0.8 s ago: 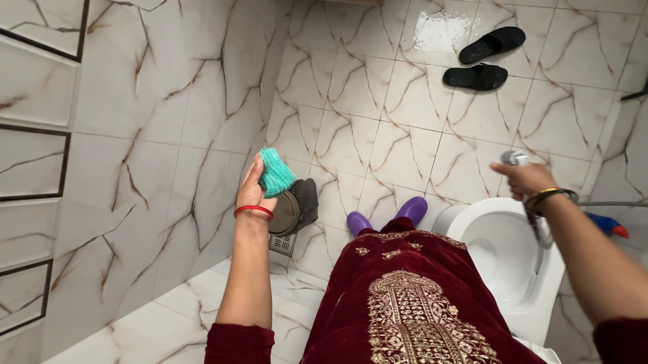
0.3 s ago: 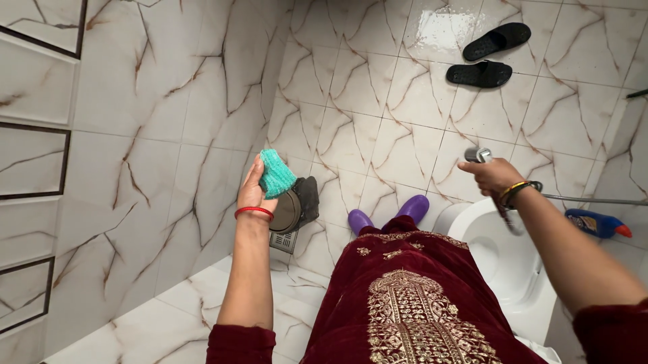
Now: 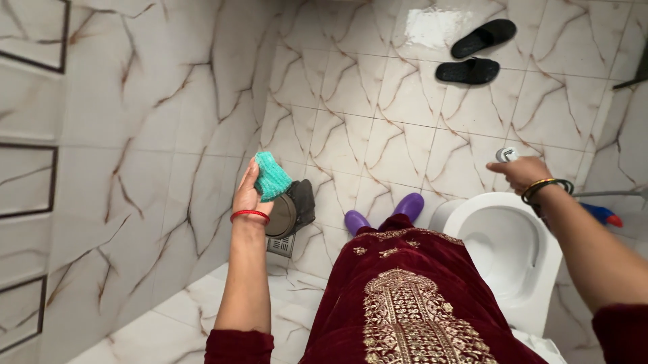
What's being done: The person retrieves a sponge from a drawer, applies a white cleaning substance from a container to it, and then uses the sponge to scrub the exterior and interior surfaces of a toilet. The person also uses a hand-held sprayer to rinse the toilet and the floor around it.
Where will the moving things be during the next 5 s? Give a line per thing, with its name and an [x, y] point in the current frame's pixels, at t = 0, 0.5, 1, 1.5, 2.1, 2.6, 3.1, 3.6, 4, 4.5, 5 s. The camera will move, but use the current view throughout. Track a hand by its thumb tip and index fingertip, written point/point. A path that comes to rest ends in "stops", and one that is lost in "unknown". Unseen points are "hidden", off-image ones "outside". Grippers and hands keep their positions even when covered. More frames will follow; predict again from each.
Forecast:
teal sponge: [271, 177] [288, 161] [290, 156] [272, 150] [260, 135] [252, 143] [258, 148] [274, 137] [310, 116] [391, 88] [532, 52]
chrome hand-held sprayer: [508, 158] [524, 162] [432, 198] [443, 196] [454, 135] [449, 120] [406, 134] [520, 166] outside outside outside
left hand: [253, 165]/[258, 156] [273, 147]/[276, 138] [273, 141]/[277, 132] [251, 137]/[256, 127] [234, 122]/[241, 111] [225, 130]/[232, 118] [231, 135]/[238, 124] [255, 124]/[261, 114] [299, 90]/[310, 83] [389, 61]/[396, 52] [553, 23]/[561, 21]
right hand: [488, 167]/[509, 179] [501, 168]/[519, 174] [415, 197]/[427, 201] [421, 202]/[438, 194] [427, 144]/[454, 145] [422, 129]/[446, 133] [388, 153]/[416, 149] [489, 175]/[509, 174] outside outside outside

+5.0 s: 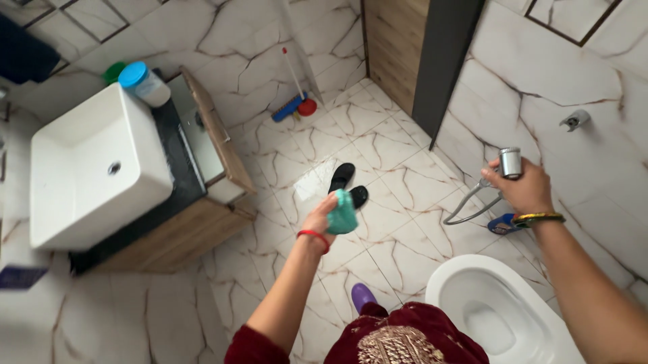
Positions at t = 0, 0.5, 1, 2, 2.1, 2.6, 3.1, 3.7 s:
teal sponge: [342, 212] [458, 168] [504, 149] [272, 146] [248, 155] [199, 164] [191, 136] [187, 123]
chrome hand-held sprayer: [510, 164] [524, 148] [608, 105] hidden hidden hidden hidden hidden
wooden vanity drawer: [207, 138] [207, 138] [207, 138] [207, 138] [207, 138] [207, 138] [227, 132] hidden
left hand: [335, 198]/[340, 190] [464, 152]/[465, 149] [516, 131]/[514, 132] [264, 135]/[264, 132] [241, 144]/[240, 142] [188, 156]/[192, 157] [182, 131]/[185, 136] [179, 118]/[184, 125]
right hand: [484, 173]/[494, 168] [506, 150]/[516, 146] [583, 105]/[596, 104] [279, 134]/[275, 131] [259, 141]/[256, 139] [232, 138]/[229, 139] [220, 118]/[226, 115] [214, 129]/[206, 131]

